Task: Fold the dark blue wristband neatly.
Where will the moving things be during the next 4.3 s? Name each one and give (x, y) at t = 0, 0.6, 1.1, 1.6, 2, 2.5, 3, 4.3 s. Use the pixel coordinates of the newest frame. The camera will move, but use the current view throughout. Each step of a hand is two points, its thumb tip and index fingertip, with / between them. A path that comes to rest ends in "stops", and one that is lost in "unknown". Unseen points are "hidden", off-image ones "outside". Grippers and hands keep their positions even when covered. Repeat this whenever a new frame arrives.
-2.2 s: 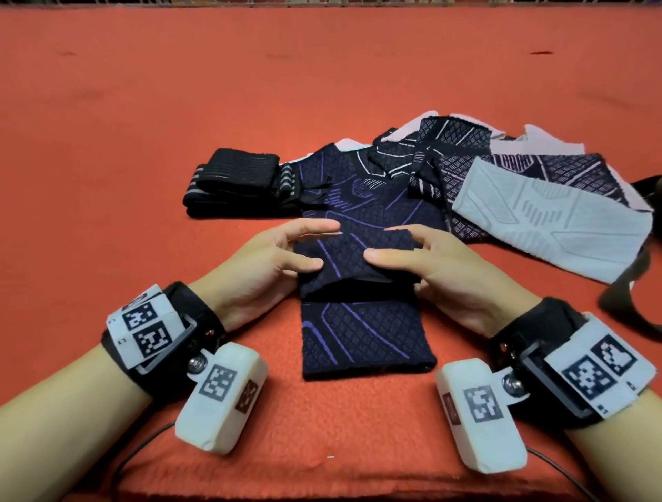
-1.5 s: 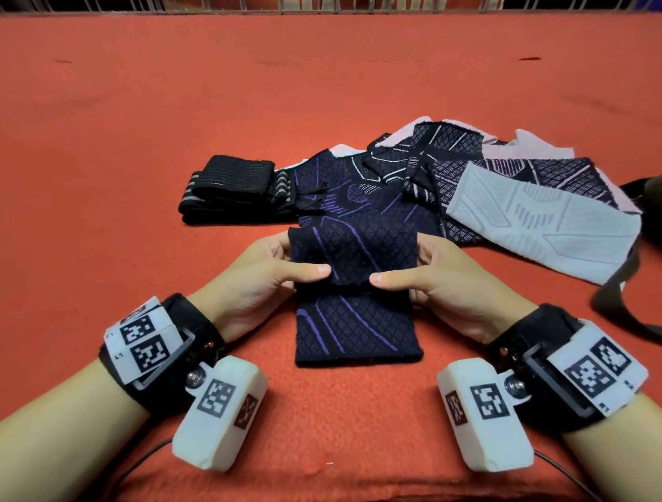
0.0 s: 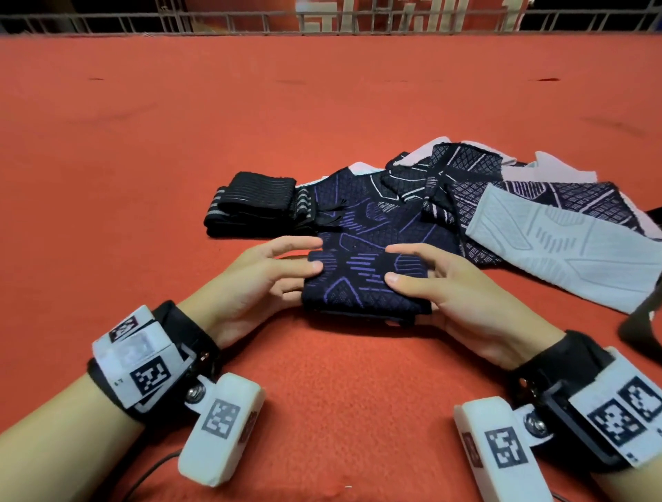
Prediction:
dark blue wristband with purple pattern: (364, 279) (213, 246) (233, 245) (212, 238) (212, 238) (212, 238) hidden hidden
dark blue wristband with purple pattern: (357, 210) (357, 210) (357, 210) (357, 210) (374, 250) (353, 244) (296, 268) (310, 277)
left hand: (320, 271)/(326, 245) (225, 239)/(214, 233) (234, 243)/(235, 244) (269, 220)/(288, 230) (318, 242)/(334, 237) (311, 209)/(333, 217) (258, 237)/(282, 210) (274, 233)/(280, 220)
right hand: (386, 279)/(380, 252) (279, 263)/(292, 247) (282, 255)/(281, 256) (358, 241)/(386, 209) (392, 192)/(396, 234) (378, 235)/(348, 216) (324, 235)/(303, 209) (310, 253)/(306, 233)

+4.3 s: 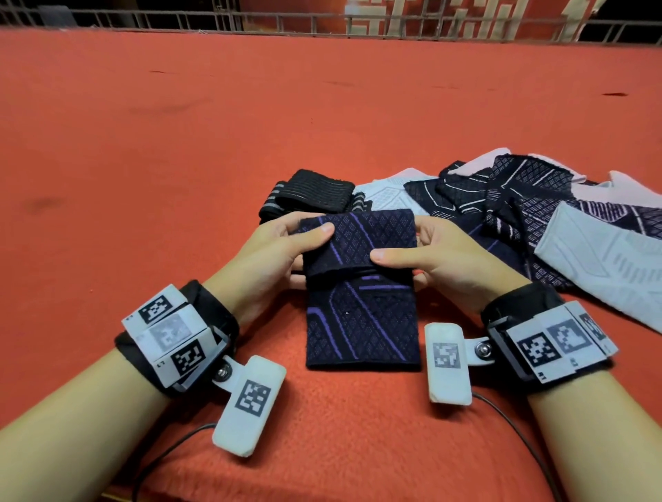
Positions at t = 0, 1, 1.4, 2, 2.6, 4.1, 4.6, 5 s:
dark blue wristband with purple pattern: (361, 282) (357, 280) (358, 281) (361, 261) (357, 257) (365, 251) (358, 238) (357, 229)
left hand: (337, 234)/(341, 221) (331, 218)/(339, 222) (336, 258)/(340, 232) (325, 256)/(347, 225) (338, 249)/(345, 224) (342, 236)/(349, 220) (310, 232)/(340, 216) (324, 216)/(333, 204)
right hand: (370, 258)/(365, 238) (373, 240)/(368, 233) (375, 254)/(367, 234) (390, 249)/(377, 221) (411, 218)/(378, 212) (386, 231)/(377, 223) (389, 228)/(396, 232) (399, 236)/(387, 214)

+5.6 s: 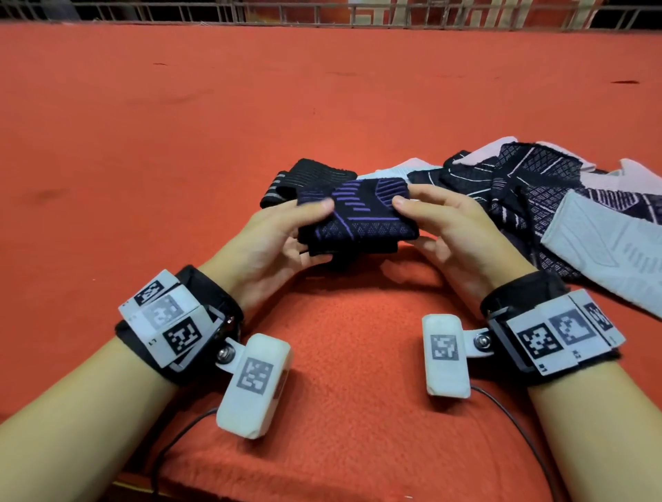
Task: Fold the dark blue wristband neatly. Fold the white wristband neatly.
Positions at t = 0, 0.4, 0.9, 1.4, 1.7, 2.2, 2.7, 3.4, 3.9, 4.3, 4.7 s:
dark blue wristband with purple pattern: (356, 214) (316, 174) (307, 222) (306, 228) (312, 231) (316, 228) stops
white wristband: (621, 247) (621, 247) (621, 247) (621, 247) (621, 247) (621, 247) (621, 247) (648, 246) (591, 255) (565, 288) (568, 290)
left hand: (330, 204)/(343, 200) (286, 164)/(293, 152) (285, 217)/(274, 205) (281, 218)/(281, 208) (289, 226)/(287, 217) (312, 164)/(314, 162) (603, 213)/(601, 212) (501, 162)/(518, 204) (503, 260)/(532, 250) (529, 186)/(534, 249) (524, 262)/(536, 257)
right hand: (391, 205)/(385, 196) (343, 175)/(363, 168) (336, 219)/(355, 214) (336, 227)/(358, 214) (337, 235)/(363, 238) (378, 189)/(390, 204) (592, 244)/(592, 240) (580, 247)/(558, 258) (594, 256)/(618, 249) (559, 286)/(563, 254) (582, 257)/(548, 252)

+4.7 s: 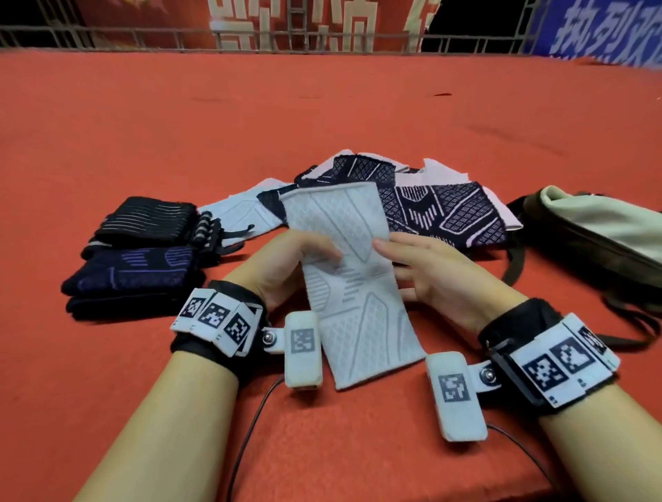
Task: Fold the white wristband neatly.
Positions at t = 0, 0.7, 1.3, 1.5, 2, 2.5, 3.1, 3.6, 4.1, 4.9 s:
white wristband: (350, 282) (375, 289) (370, 289) (372, 285) (376, 285) (374, 284) (365, 275) (360, 277) (370, 271) (355, 256)
left hand: (338, 261)/(356, 253) (308, 192)/(345, 216) (355, 249)/(360, 231) (342, 227)/(355, 243) (351, 246)/(358, 250) (359, 264)/(362, 247) (347, 271)/(356, 238) (337, 273)/(354, 247) (342, 231)/(360, 254) (347, 260)/(350, 234)
right hand: (375, 248)/(358, 248) (400, 246)/(386, 236) (375, 252)/(366, 245) (382, 247)/(372, 240) (387, 239)/(378, 238) (389, 234)/(378, 237) (377, 269)/(367, 240) (380, 278)/(367, 251) (389, 263)/(376, 241) (373, 232)/(359, 245)

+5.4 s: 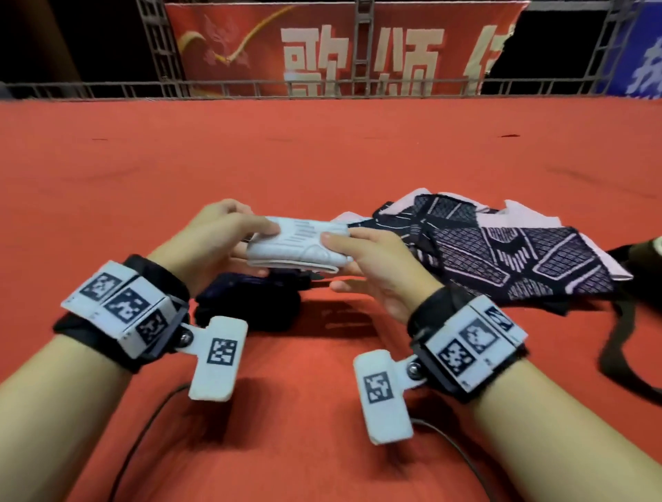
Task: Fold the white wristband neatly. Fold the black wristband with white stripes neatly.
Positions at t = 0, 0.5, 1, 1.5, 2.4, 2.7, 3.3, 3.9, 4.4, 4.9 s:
white wristband: (298, 244) (250, 276) (253, 286) (253, 283) (253, 278) stops
black wristband with pinkish-white stripes and lattice: (512, 259) (512, 259) (512, 259) (512, 259) (518, 254) (433, 274) (430, 292) (449, 323) (450, 306) (451, 320)
left hand: (280, 227)/(260, 218) (234, 263)/(214, 258) (238, 279)/(215, 278) (399, 198)/(400, 207) (416, 247)/(430, 263) (399, 231)/(432, 259) (414, 280)/(420, 260) (447, 306)/(460, 298) (400, 233)/(448, 266) (421, 284)/(444, 263)
right hand: (321, 238)/(318, 239) (275, 271)/(285, 267) (279, 288)/(297, 275) (447, 227)/(448, 236) (502, 266)/(504, 256) (465, 312)/(460, 293) (473, 275)/(451, 279) (486, 277)/(461, 284) (495, 278)/(480, 266) (487, 261)/(459, 271)

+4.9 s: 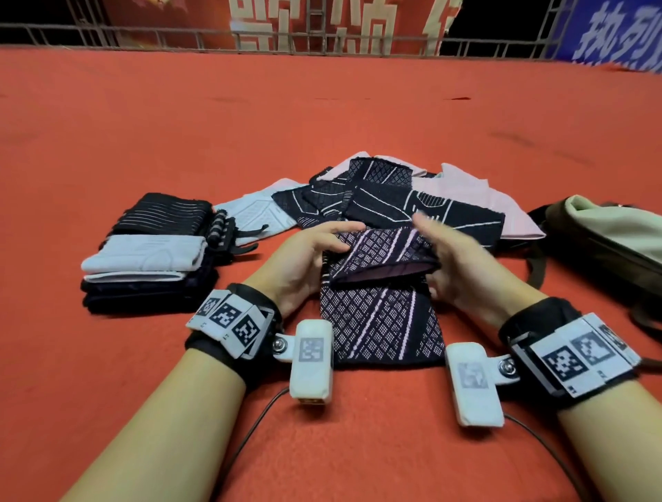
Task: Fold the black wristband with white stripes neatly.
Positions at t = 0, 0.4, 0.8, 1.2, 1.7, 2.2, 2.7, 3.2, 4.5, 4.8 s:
black wristband with pinkish-white stripes and lattice: (381, 288) (382, 279) (383, 276) (382, 276) (372, 266) (378, 250) (383, 241) (377, 244) (343, 242) (193, 223)
left hand: (341, 254)/(366, 231) (364, 253)/(360, 241) (371, 252)/(365, 240) (353, 273)/(366, 235) (341, 253)/(355, 226) (332, 248)/(350, 219) (355, 248)/(358, 226) (346, 249)/(360, 219) (296, 226)/(305, 209) (128, 194)/(106, 183)
right hand: (404, 226)/(383, 238) (394, 260)/(392, 237) (397, 269)/(395, 237) (404, 234)/(402, 232) (387, 267)/(376, 256) (411, 250)/(396, 227) (417, 216)/(393, 229) (402, 246)/(397, 221) (350, 227)/(338, 225) (188, 207)/(207, 191)

